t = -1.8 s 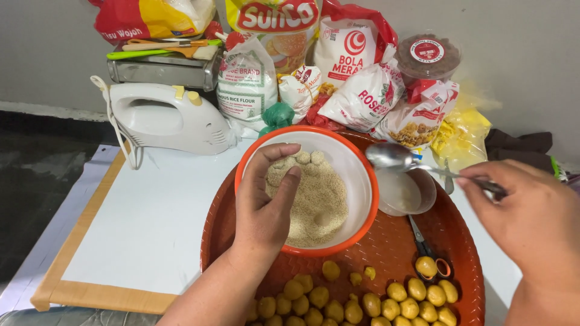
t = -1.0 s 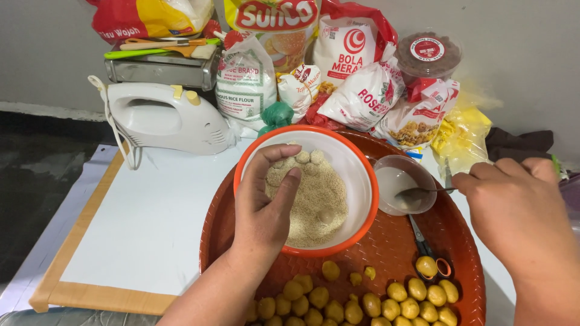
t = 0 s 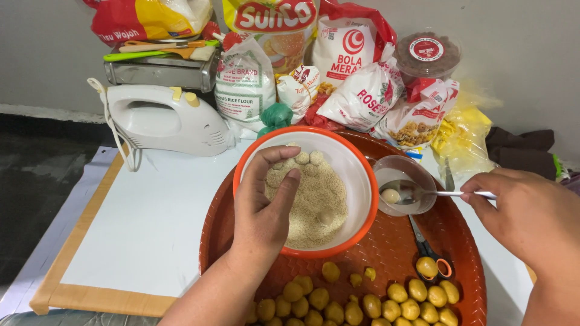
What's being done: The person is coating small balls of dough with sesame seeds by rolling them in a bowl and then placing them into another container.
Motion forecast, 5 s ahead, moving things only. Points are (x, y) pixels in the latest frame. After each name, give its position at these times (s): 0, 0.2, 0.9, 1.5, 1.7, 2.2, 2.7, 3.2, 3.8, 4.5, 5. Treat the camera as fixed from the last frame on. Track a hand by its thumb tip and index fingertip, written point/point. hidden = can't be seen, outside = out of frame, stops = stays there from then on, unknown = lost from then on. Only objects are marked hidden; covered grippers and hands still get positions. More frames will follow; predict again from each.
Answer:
metal spoon: (441, 193) (442, 193) (441, 193) (441, 194) (442, 193) (443, 195) (443, 196) (439, 174) (454, 165) (440, 195) (440, 194)
small dough ball: (391, 196) (391, 196) (391, 197) (391, 197) (392, 198) (393, 198) (391, 197) (380, 167) (330, 202) stops
small dough ball: hidden hidden hidden hidden hidden hidden hidden (403, 192) (403, 192) (395, 194) (390, 195)
right hand: (472, 193)/(468, 194) (472, 194)/(469, 196) (475, 195)/(470, 196) (475, 195)/(472, 196) (476, 196)/(472, 197) (477, 197)/(472, 199) (466, 196)/(468, 202) (467, 176)/(469, 173) (489, 167)/(487, 167) (465, 195)/(460, 200) (468, 195)/(467, 198)

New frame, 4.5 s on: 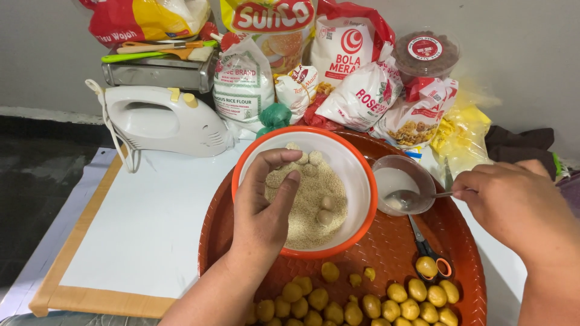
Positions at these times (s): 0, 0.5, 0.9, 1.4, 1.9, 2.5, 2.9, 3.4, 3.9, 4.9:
metal spoon: (439, 195) (439, 193) (438, 193) (439, 192) (439, 192) (440, 193) (440, 197) (448, 178) (438, 167) (419, 170)
small dough ball: (393, 194) (388, 195) (389, 196) (390, 196) (390, 196) (391, 196) (390, 197) (395, 167) (313, 233) (313, 233)
right hand: (464, 195)/(459, 200) (466, 194)/(466, 197) (469, 194)/(466, 195) (469, 193)/(468, 194) (471, 192)/(468, 193) (473, 194)/(471, 193) (469, 199)/(469, 202) (481, 184)/(483, 181) (462, 176)/(464, 166) (435, 192)/(431, 183)

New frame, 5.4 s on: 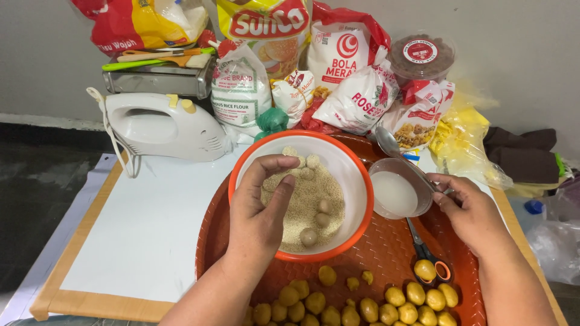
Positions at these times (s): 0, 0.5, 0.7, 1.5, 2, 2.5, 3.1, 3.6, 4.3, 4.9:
metal spoon: (416, 170) (415, 180) (413, 180) (399, 178) stops
left hand: (287, 178)/(295, 166) (287, 179)/(295, 166) (288, 177)/(295, 166) (284, 177)/(290, 163) (272, 173)/(278, 155) (273, 177)/(282, 160) (277, 178)/(287, 163) stops
right hand: (437, 196)/(428, 177) (437, 200)/(429, 186) (435, 196)/(431, 183) (441, 175)/(440, 156) (304, 202)/(299, 193) (290, 239)/(301, 236) (339, 186)/(316, 194) (345, 217)/(319, 191) (306, 222)/(297, 228) (291, 237)/(284, 236)

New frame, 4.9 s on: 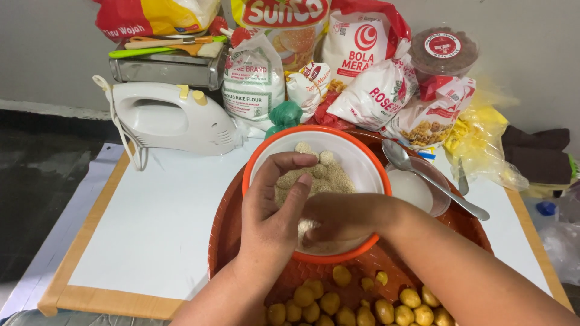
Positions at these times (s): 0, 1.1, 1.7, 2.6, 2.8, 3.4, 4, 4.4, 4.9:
right hand: (308, 237)/(299, 236) (334, 187)/(333, 199) (329, 198)/(307, 201) (303, 202)/(294, 188) (315, 205)/(306, 196) (300, 246)/(293, 240) (325, 184)/(317, 186) (309, 227)/(312, 231) (329, 205)/(324, 202)

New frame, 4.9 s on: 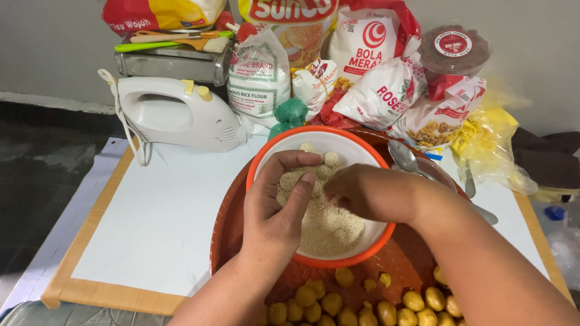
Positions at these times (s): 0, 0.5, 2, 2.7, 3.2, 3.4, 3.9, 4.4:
right hand: (334, 205)/(328, 202) (352, 205)/(343, 208) (312, 244)/(307, 237) (322, 226)/(311, 227) (315, 223)/(305, 217) (322, 195)/(320, 194) (324, 190)/(319, 187) (334, 227)/(327, 224)

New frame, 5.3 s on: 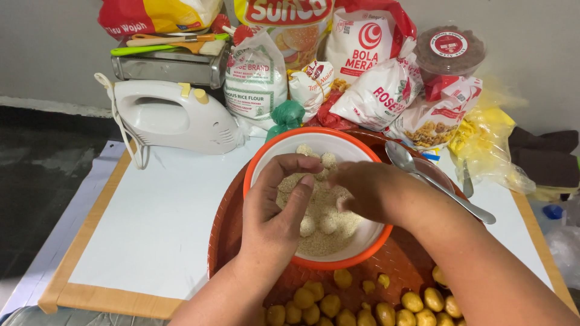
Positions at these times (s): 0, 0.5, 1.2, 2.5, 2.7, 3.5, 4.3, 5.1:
right hand: (340, 207)/(330, 186) (305, 234)/(294, 235) (316, 247)/(313, 247) (352, 234)/(335, 206) (343, 201)/(331, 189) (334, 245)/(339, 240) (324, 197)/(325, 206) (330, 239)/(323, 246)

